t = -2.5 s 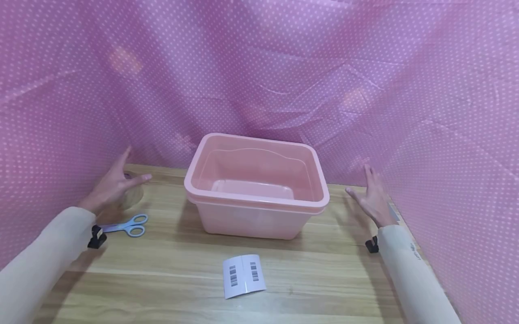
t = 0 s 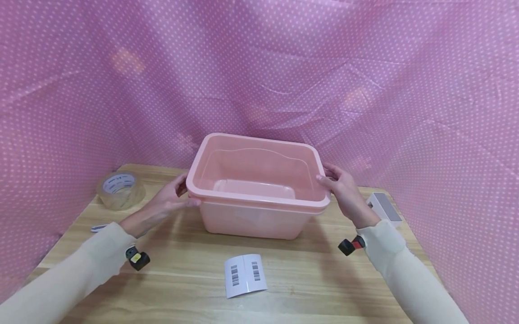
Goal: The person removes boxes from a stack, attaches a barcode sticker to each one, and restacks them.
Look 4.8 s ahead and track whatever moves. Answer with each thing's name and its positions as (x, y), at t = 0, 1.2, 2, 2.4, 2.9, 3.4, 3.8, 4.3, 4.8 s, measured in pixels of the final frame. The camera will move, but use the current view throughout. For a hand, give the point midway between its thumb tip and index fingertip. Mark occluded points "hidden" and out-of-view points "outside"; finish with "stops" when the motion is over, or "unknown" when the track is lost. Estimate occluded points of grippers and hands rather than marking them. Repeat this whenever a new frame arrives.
pink plastic box: (258, 176) (257, 172) (257, 170) (255, 169) (255, 166) (256, 162) (257, 156) (260, 147) (264, 137)
pink plastic box: (254, 221) (252, 219) (252, 218) (252, 218) (251, 216) (250, 215) (250, 212) (248, 210) (248, 206)
right hand: (315, 170) (312, 174) (310, 166) (308, 165) (308, 161) (310, 155) (313, 148) (319, 138) (327, 129)

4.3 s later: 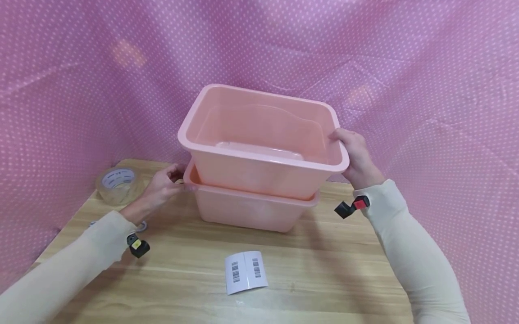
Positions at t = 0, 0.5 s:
pink plastic box: (263, 143) (267, 133)
right hand: (323, 135) (331, 126)

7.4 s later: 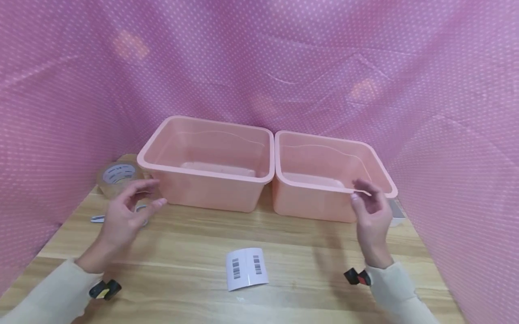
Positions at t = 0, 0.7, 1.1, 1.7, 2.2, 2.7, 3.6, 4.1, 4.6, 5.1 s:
white sticker backing sheet: (247, 269) (247, 269) (247, 269) (247, 269) (245, 272) (252, 252) (258, 235) stops
white barcode sticker: (257, 265) (257, 265) (258, 265) (258, 266) (256, 272) (263, 249) hidden hidden (265, 228) (268, 223)
left hand: (159, 192) (223, 233) (234, 245) (241, 248) (241, 252) (245, 239) (252, 223) stops
right hand: (352, 188) (257, 232) (251, 247) (252, 250) (252, 253) (254, 233) (257, 219) (255, 221) (259, 218) (264, 213)

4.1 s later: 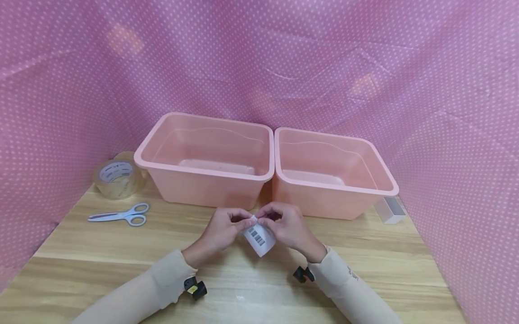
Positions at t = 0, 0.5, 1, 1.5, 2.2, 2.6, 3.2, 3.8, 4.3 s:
white sticker backing sheet: (259, 236) (256, 237) (256, 236) (255, 234) (255, 235) (255, 242) (255, 262) (256, 271) (246, 273)
white barcode sticker: hidden (264, 227) (267, 222) (272, 216) (277, 213) (278, 215) (277, 213) stops
left hand: (252, 220) (251, 221) (250, 222) (250, 225) (251, 226) (250, 227) (252, 245) (250, 252) (244, 255)
right hand: (254, 219) (258, 217) (264, 212) (271, 207) (276, 203) stops

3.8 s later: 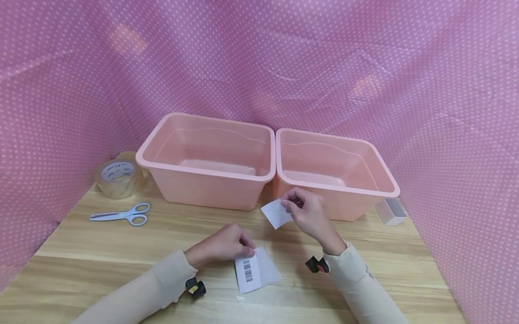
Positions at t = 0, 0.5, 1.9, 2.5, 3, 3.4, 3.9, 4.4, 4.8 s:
white sticker backing sheet: (256, 271) (247, 273) stops
white barcode sticker: (277, 213) (275, 214) (260, 225) (256, 224) (253, 213) (249, 207) (229, 196) (213, 190) (210, 187)
left hand: (251, 252) (245, 255) (252, 220) (249, 218) (239, 203) (232, 200) (213, 191) (198, 185) (193, 183)
right hand: (279, 202) (277, 203) (267, 215) (266, 217) (269, 210) (261, 211) (241, 202) (227, 195) (225, 194)

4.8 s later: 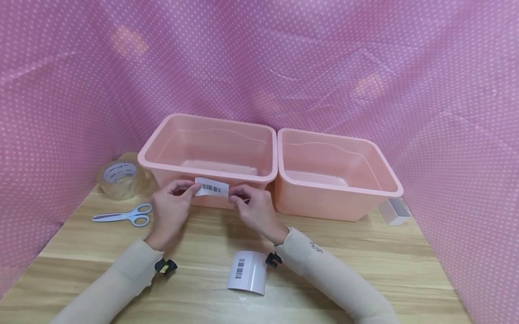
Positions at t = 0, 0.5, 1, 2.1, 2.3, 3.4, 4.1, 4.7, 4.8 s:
left hand: (195, 184) (195, 184) (194, 183) (192, 181) (192, 181) (205, 186) (202, 186) (213, 194) (218, 200)
right hand: (227, 195) (228, 195) (217, 196) (217, 190) (217, 190) (213, 196) (213, 195) (230, 206) (234, 211)

